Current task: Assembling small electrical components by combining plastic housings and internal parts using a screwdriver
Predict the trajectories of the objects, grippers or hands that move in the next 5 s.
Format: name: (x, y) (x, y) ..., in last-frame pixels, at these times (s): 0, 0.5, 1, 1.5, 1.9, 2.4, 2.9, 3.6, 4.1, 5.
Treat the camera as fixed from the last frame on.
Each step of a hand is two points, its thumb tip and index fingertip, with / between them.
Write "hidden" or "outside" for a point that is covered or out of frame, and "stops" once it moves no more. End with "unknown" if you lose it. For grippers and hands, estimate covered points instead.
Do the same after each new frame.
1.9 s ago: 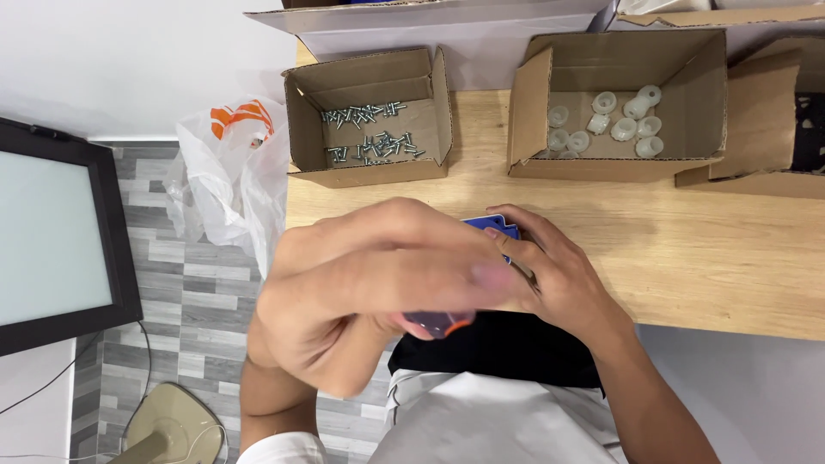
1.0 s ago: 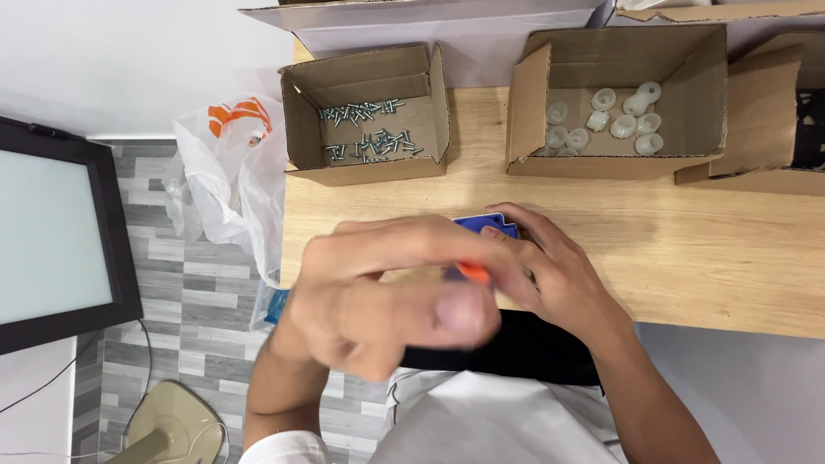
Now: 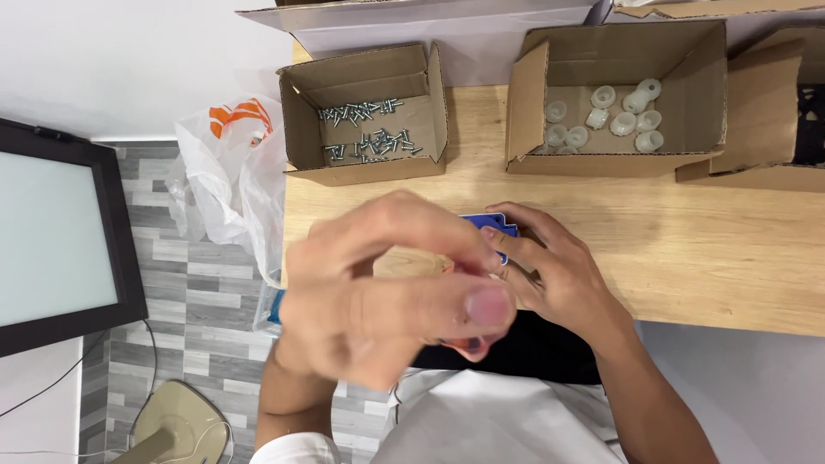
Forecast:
orange-handled screwdriver: (467, 343) (448, 333) (482, 341) (438, 253) (488, 293) (197, 96) (263, 63) (254, 80) (185, 201) (323, 360)
white socket housing with blue cover: (489, 232) (501, 229) (483, 241) (475, 250) (477, 246) (478, 241) (474, 242) (474, 242) (474, 240) (473, 252)
small silver screw: hidden hidden hidden hidden hidden hidden hidden (327, 42) (308, 77) (501, 336)
left hand: (482, 296)/(493, 307) (432, 282)/(485, 308) (513, 365)/(536, 384) (418, 315)/(458, 330) (457, 297)/(519, 284) (304, 104)/(212, 39) (301, 81)/(175, 29) (296, 95)/(166, 55) (215, 200)/(157, 205) (318, 362)/(166, 380)
right hand: (498, 258)/(487, 232) (494, 268)/(484, 242) (497, 275)/(479, 236) (495, 271)/(474, 238) (506, 257)/(473, 236) (497, 261)/(479, 230) (495, 261)/(470, 234) (493, 258)/(468, 228) (487, 268)/(470, 229) (486, 327)/(492, 309)

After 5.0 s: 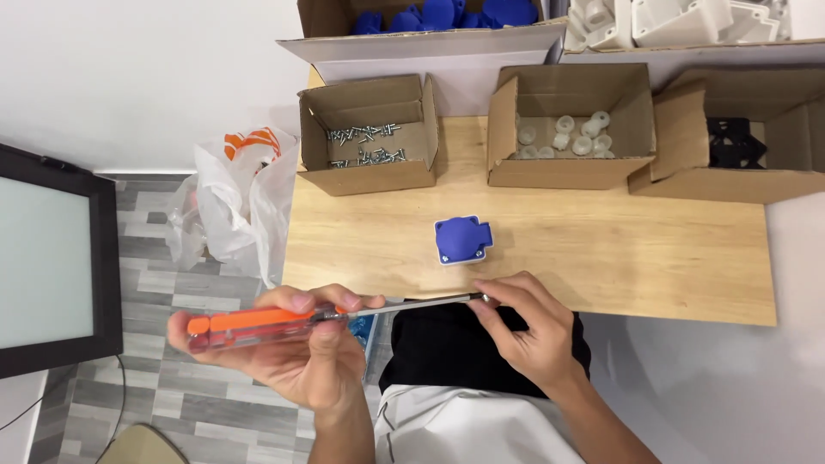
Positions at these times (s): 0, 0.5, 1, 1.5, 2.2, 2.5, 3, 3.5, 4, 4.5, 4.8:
orange-handled screwdriver: (329, 316) (317, 328) (350, 301) (352, 295) (358, 287) (317, 297) (211, 278) (318, 206) (361, 201) (462, 227) (455, 223)
white socket housing with blue cover: (462, 240) (462, 240) (462, 240) (462, 240) (462, 240) (462, 240) (470, 241) (477, 250) (479, 250) (474, 245) (470, 242)
small silver screw: (486, 298) (504, 308) (501, 306) (487, 309) (486, 300) (455, 315) (384, 263) (419, 220) (423, 213) hidden hidden
left hand: (325, 315)/(188, 323) (303, 326)/(186, 328) (325, 299)/(247, 286) (327, 291)/(251, 280) (309, 287)/(258, 267) (269, 298)/(200, 284) (193, 283)/(59, 283) (334, 227)/(186, 164) (394, 234)/(291, 160) (452, 252)/(449, 194) (504, 297)/(451, 182)
right hand: (473, 301)/(478, 282) (498, 313)/(494, 294) (504, 313)/(508, 306) (491, 317)/(494, 312) (493, 309)/(494, 310) (464, 332)/(473, 286) (450, 260)/(461, 229) (461, 270)/(467, 245) (463, 269)/(469, 247) (459, 289)/(469, 231) (464, 280)/(465, 231)

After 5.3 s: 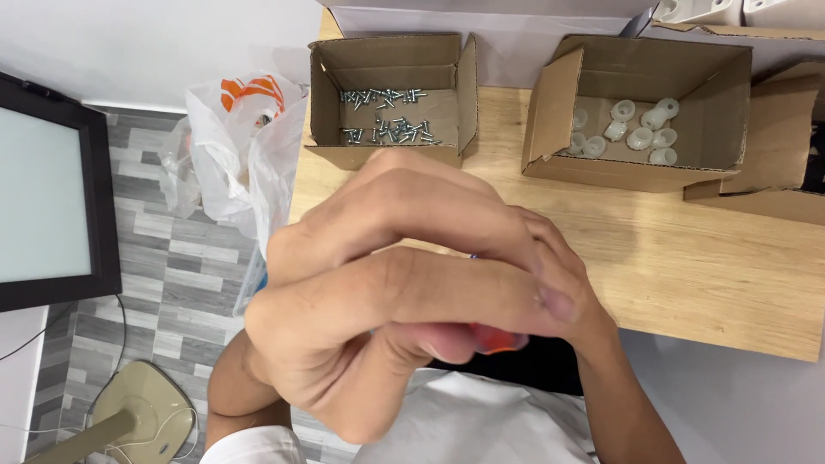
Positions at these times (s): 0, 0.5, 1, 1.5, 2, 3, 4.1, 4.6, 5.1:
orange-handled screwdriver: (496, 339) (485, 302) (482, 297) (461, 301) (476, 279) (469, 336) (456, 279) (446, 254) (461, 301)
white socket housing with blue cover: (512, 267) (524, 284) (521, 284) (518, 283) (514, 284) hidden (510, 270) (509, 259) (531, 291)
left hand: (441, 305)/(547, 308) (551, 350)/(523, 241) (460, 260)/(551, 271) (540, 355)/(522, 226) (448, 261)/(552, 284) (452, 282)/(545, 317) (424, 281)/(505, 235) (518, 332)/(484, 275) (440, 246)/(508, 273)
right hand: (494, 290)/(500, 234) (483, 293)/(495, 232) (480, 291)/(489, 249) (489, 279)/(497, 236) (489, 285)/(491, 258) (525, 293)/(504, 226) (491, 275)/(503, 253) (481, 283)/(497, 257) (487, 288)/(500, 231)

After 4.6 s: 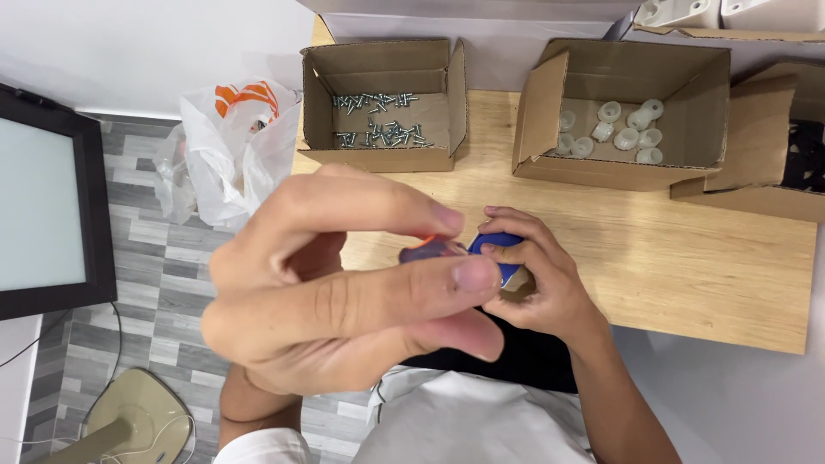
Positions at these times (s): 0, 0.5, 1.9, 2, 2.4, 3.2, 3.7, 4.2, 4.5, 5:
orange-handled screwdriver: (432, 251) (445, 295) (481, 235) (490, 299) (500, 323) (449, 329) (528, 331) (515, 330) (541, 354) (549, 280)
white socket housing with blue cover: (501, 259) (524, 290) (512, 284) (512, 282) (508, 277) (502, 266) (504, 266) (506, 267) hidden hidden
left hand: (502, 326)/(466, 270) (424, 243)/(489, 268) (516, 347)/(519, 241) (500, 317)/(522, 261) (586, 448)/(545, 321) (516, 330)/(494, 292) outside/(521, 382) (543, 367)/(522, 291) (675, 405)/(608, 389) (648, 314)/(608, 298)
right hand: (474, 283)/(488, 257) (480, 288)/(492, 232) (489, 283)/(488, 253) (484, 304)/(495, 257) (480, 312)/(501, 230) (480, 282)/(491, 263) (506, 275)/(503, 225) (486, 283)/(497, 264) (485, 295)/(510, 277) (488, 302)/(501, 236)

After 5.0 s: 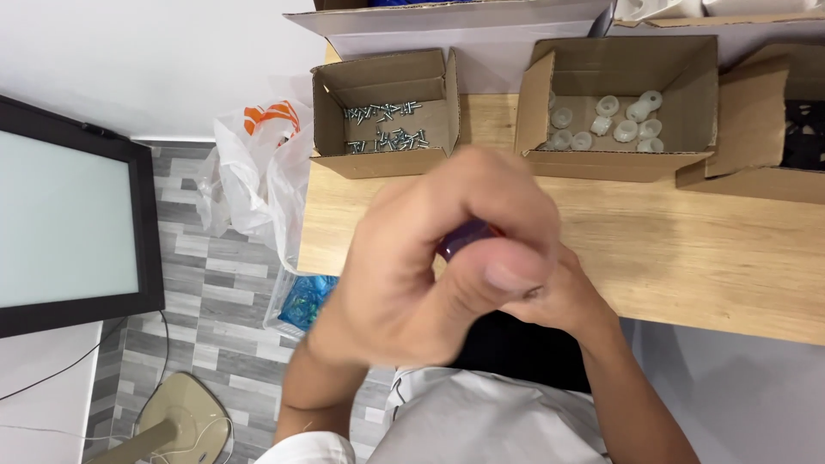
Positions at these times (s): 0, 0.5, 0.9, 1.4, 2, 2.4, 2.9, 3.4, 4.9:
orange-handled screwdriver: (467, 240) (471, 269) (469, 239) (440, 230) (472, 248) hidden hidden hidden hidden
white socket housing with blue cover: hidden hidden (515, 269) (511, 266) (519, 278) (519, 278) (519, 278) (533, 285) (506, 257)
left hand: (526, 256)/(530, 259) (567, 266)/(541, 252) (575, 247)/(461, 196) (510, 268)/(423, 255) (489, 274)/(452, 270) (475, 284)/(469, 287) (427, 275)/(460, 291) (410, 286)/(478, 311) unknown
right hand: (490, 296)/(501, 233) (488, 291)/(509, 276) (488, 283)/(486, 235) (496, 282)/(499, 261) (497, 288)/(500, 239) (504, 291)/(510, 263) (500, 288)/(510, 274) (501, 290)/(513, 276) (492, 290)/(492, 270)

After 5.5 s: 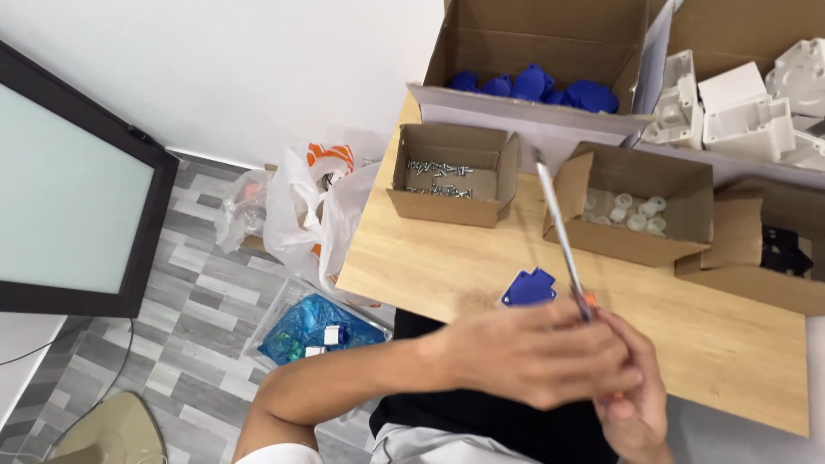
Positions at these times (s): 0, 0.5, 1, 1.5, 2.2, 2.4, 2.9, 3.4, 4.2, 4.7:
orange-handled screwdriver: (583, 303) (622, 329) (616, 335) (596, 344) (610, 353) (613, 354) (645, 357) (616, 354) stops
small silver screw: hidden hidden hidden hidden hidden (524, 153) (545, 222) (539, 236) (533, 243) (528, 249)
left hand: (609, 372)/(637, 362) (518, 181)/(530, 151) (440, 177)/(470, 180) (434, 177)/(443, 187) (483, 169)/(482, 166) (527, 161)/(531, 155) (540, 227)/(548, 216) (536, 243)/(545, 232) (530, 247)/(539, 240) (525, 249)/(532, 246)
right hand: (622, 409)/(609, 315) (639, 397)/(635, 343) (636, 394)/(631, 343) (619, 401)/(615, 353) (632, 415)/(628, 367) (638, 416)/(634, 368) (669, 416)/(679, 379) (638, 400)/(644, 371) (634, 398)/(638, 371) (630, 394)/(633, 371)

